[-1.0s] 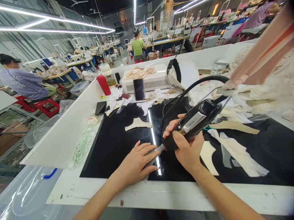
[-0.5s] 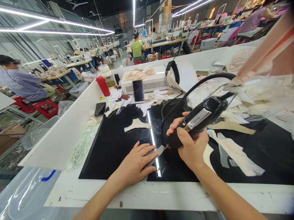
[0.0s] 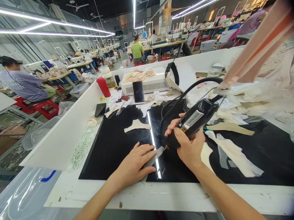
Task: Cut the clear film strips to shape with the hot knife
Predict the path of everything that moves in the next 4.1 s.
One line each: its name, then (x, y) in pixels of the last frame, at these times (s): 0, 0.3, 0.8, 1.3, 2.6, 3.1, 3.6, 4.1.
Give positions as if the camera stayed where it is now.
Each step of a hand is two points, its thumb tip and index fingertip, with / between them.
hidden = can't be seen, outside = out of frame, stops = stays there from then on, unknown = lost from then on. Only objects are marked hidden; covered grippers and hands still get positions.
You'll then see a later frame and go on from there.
black hot knife: (193, 122) (192, 114) (214, 115) stops
clear film strip: (152, 158) (152, 158) (149, 158) (138, 140) (137, 125) stops
left hand: (153, 167)/(158, 152) (144, 153)/(145, 148) (143, 153)/(144, 155) (139, 139)/(137, 133) (132, 126)/(133, 125) (131, 124)/(131, 123) (148, 132)/(151, 134) (188, 162)/(191, 160)
right hand: (173, 127)/(181, 117) (174, 126)/(180, 117) (166, 146)/(161, 141) (145, 135)/(146, 139) (142, 124)/(142, 127) (145, 156)/(143, 156) (204, 160)/(198, 156) (202, 159)/(198, 163)

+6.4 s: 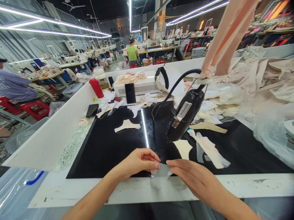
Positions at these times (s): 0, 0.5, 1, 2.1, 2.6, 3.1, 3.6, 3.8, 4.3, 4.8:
clear film strip: (162, 170) (145, 169) (136, 161) (136, 156) (140, 150) stops
clear film strip: (200, 151) (200, 151) (200, 151) (200, 151) (200, 151) (201, 140) (217, 137) (221, 141) (154, 168) (151, 167)
left hand: (163, 167)/(159, 163) (147, 162)/(141, 161) (133, 154)/(131, 155) (136, 152)/(138, 152) (134, 153)/(137, 152) (133, 154)/(136, 150) (133, 154)/(135, 150) (133, 153)/(135, 150) (150, 167)/(156, 168) (147, 160)/(142, 167)
right hand: (181, 176)/(168, 171) (154, 162)/(152, 167) (149, 163)/(152, 167) (145, 154)/(142, 157) (159, 155)/(156, 155) (194, 143)/(201, 148) (223, 135)/(220, 139) (227, 137)/(221, 138) (156, 167)/(156, 174) (155, 165)/(155, 170)

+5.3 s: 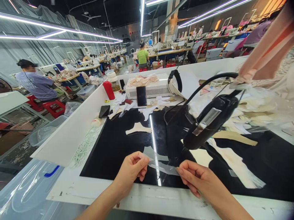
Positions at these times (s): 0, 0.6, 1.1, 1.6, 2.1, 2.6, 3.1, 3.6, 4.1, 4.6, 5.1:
clear film strip: (161, 166) (158, 172) (161, 182) (151, 180) (151, 165) (146, 153) (146, 152) (146, 151) stops
left hand: (151, 158)/(143, 167) (149, 156)/(146, 165) (159, 184)/(154, 188) (152, 169)/(151, 165) (154, 161)/(150, 166) (146, 152)/(146, 154) (146, 154)/(148, 157) (146, 155)/(148, 154) (146, 154)/(149, 154) (145, 154)/(148, 152) (145, 154)/(148, 151)
right hand: (174, 166)/(182, 179) (170, 183)/(185, 193) (172, 178)/(159, 182) (158, 174)/(162, 183) (160, 166)/(163, 170) (157, 154)/(152, 154) stops

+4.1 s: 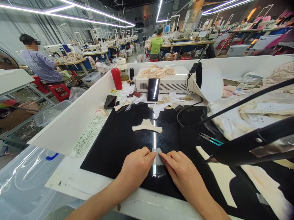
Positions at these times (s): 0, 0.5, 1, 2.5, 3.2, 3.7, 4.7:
black hot knife: (263, 145) (263, 145) (263, 145) (263, 145) (263, 145) (263, 145) (205, 127)
clear film strip: (157, 156) (158, 156) (158, 156) (159, 155) (165, 159) stops
left hand: (153, 156)/(156, 155) (152, 155)/(154, 153) (151, 155)/(154, 152) (161, 163)/(161, 155) (162, 164)/(161, 155) (165, 168)/(163, 161) (167, 170)/(164, 163)
right hand: (165, 159)/(159, 155) (165, 159)/(159, 155) (165, 158)/(159, 153) (166, 158)/(159, 150) (166, 157)/(159, 149) (242, 164)/outside (179, 132)/(193, 119)

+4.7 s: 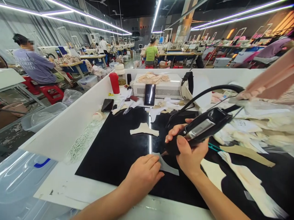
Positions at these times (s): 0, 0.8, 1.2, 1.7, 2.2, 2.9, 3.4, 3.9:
black hot knife: (198, 130) (193, 127) (186, 127) (185, 127) (200, 128) (232, 146) (234, 146) (229, 149)
left hand: (164, 173)/(161, 166) (163, 173)/(161, 165) (162, 173)/(160, 165) (162, 173)/(161, 165) (162, 172)/(162, 165) (161, 171)/(162, 166) (172, 172)/(172, 167) (172, 170)/(173, 168)
right hand: (176, 134)/(188, 122) (172, 130)/(184, 121) (168, 131)/(178, 124) (166, 130)/(177, 123) (177, 131)/(187, 122) (205, 150)/(214, 138) (203, 148)/(216, 140) (198, 149)/(215, 142)

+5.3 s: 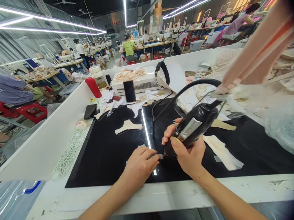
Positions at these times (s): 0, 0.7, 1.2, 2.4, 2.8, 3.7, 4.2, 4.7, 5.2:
black hot knife: (191, 128) (150, 130) (142, 131) (139, 136) (142, 138) (157, 123) (155, 125) (155, 130) (153, 139)
clear film strip: (147, 156) (134, 163) (130, 167) (130, 167) (130, 167) (132, 160) (125, 164) stops
clear film strip: (147, 156) (134, 163) (130, 167) (130, 167) (130, 167) (132, 160) (125, 164) stops
left hand: (157, 160)/(160, 157) (128, 167)/(130, 164) (130, 167)/(131, 167) (128, 176)/(132, 172) (125, 173)/(128, 171) (139, 171)/(144, 151) (143, 178)/(144, 150) (144, 180)/(144, 150) (144, 181)/(146, 152)
right hand: (169, 135)/(178, 125) (131, 143)/(141, 127) (124, 146)/(134, 128) (122, 150)/(130, 134) (125, 155)/(131, 137) (138, 134)/(146, 120) (137, 138)/(144, 123) (140, 142)/(144, 128) (136, 153)/(140, 136)

